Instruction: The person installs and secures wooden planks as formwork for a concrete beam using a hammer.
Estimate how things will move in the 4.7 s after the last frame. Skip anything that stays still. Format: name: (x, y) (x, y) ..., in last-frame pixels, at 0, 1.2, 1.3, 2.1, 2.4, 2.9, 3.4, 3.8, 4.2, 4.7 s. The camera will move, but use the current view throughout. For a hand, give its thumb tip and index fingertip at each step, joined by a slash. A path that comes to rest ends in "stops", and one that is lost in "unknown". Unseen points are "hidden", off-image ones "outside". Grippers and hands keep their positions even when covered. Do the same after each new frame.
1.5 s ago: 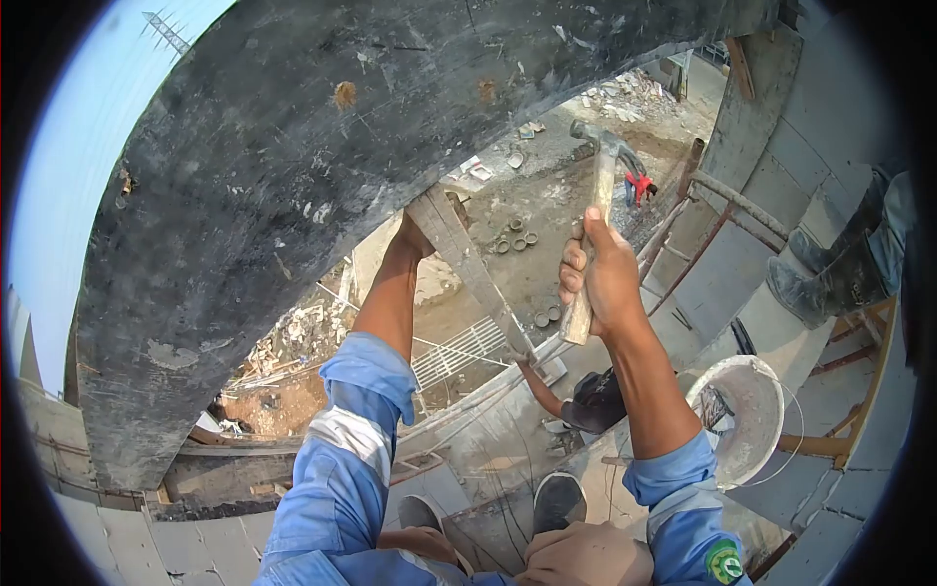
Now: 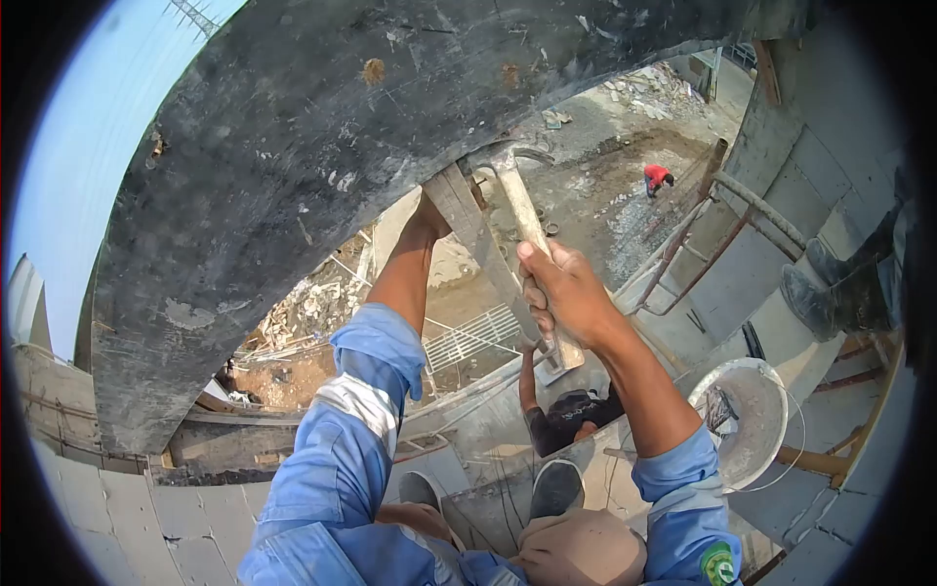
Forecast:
claw hammer with wooden handle: (526, 223) (412, 334) (389, 353) (403, 288) (453, 254) (623, 188) (507, 221) (514, 218) (536, 219) (514, 226)
long wooden post: (486, 252) (502, 242) (500, 239) (491, 246) (494, 249) (493, 242) (486, 247) stops
left hand: (453, 167)/(462, 180) (460, 190)/(473, 184) (462, 194)/(467, 186) (453, 198)/(467, 203) (452, 191)/(469, 198) (443, 198)/(463, 197) (437, 203)/(461, 206) (439, 201)/(458, 203) (441, 197)/(457, 200) (441, 195)/(456, 193)
right hand: (542, 231)/(544, 262) (473, 360)/(458, 323) (463, 357)/(436, 321) (473, 327)/(454, 279) (510, 305)/(507, 259) (608, 174)/(594, 194) (540, 205)/(537, 229) (514, 221)/(513, 254) (551, 210)/(547, 241) (535, 219)/(531, 248)

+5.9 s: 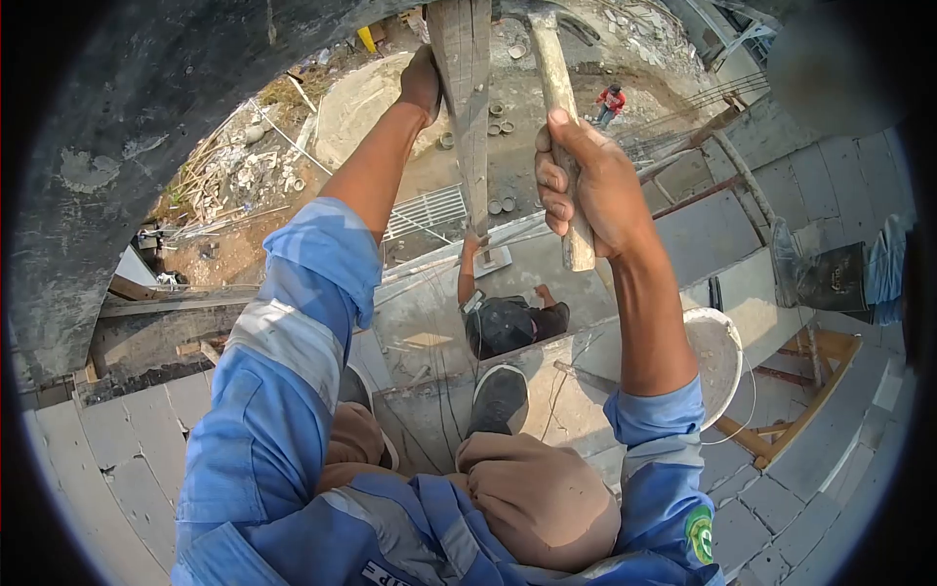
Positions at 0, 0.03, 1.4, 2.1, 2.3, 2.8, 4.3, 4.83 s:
claw hammer with wooden handle: (559, 110) (572, 110) (534, 271) (529, 273) (527, 279) (525, 286) (512, 268) (508, 278)
right hand: (570, 112)/(555, 144) (563, 121)/(550, 154) (523, 282)/(532, 296) (517, 292)/(529, 304) (515, 300)/(531, 311) (511, 307)/(525, 312) (510, 287)/(522, 296) (509, 300)/(520, 306)

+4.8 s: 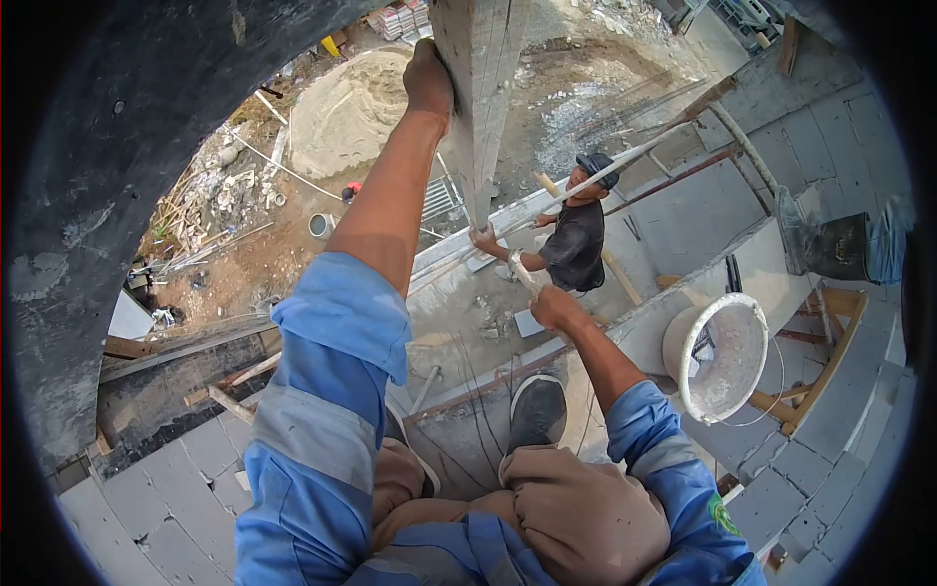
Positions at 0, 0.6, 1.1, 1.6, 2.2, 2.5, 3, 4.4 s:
claw hammer with wooden handle: (527, 281) (529, 287) (532, 295) (536, 300) (539, 277) (582, 228) (578, 239) (552, 263)
right hand: (532, 304)/(542, 308) (532, 311)/(547, 319) (533, 317)/(548, 319) (536, 322)/(552, 322) (546, 304)/(560, 302) (586, 262)/(595, 254) (587, 264)/(598, 259) (534, 279)/(550, 268)

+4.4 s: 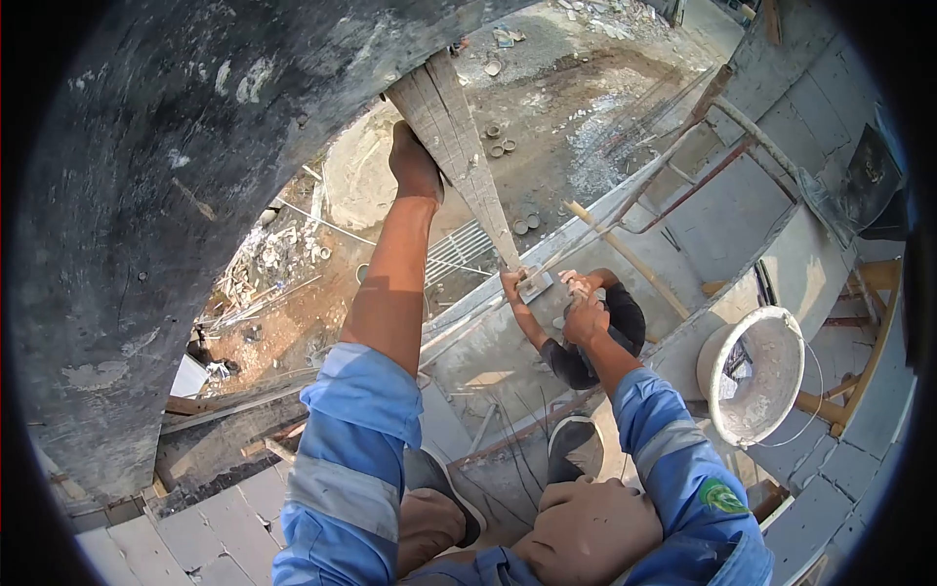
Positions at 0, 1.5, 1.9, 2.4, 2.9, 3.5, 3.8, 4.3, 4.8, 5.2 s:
claw hammer with wooden handle: (581, 300) (564, 363) (561, 366) (536, 353) (533, 354) (559, 375) stops
long wooden post: (460, 154) (463, 163) (465, 163) (467, 163) (469, 165) (466, 167) (470, 175) stops
left hand: (411, 121)/(430, 116) (408, 110)/(427, 106) (410, 111)/(428, 106) (405, 113)/(425, 105) (401, 115)/(432, 109) (403, 115)/(432, 111) (409, 114)/(428, 108) (408, 116)/(428, 110) (405, 116)/(428, 109) (406, 102)/(426, 90)
right hand: (565, 320)/(580, 306) (559, 363)/(568, 359) (558, 365)/(567, 358) (529, 353)/(550, 345) (525, 354)/(547, 346) (552, 388)/(566, 377) (551, 385)/(566, 376) (550, 385)/(566, 375) (549, 382)/(565, 369) (549, 381)/(565, 366)

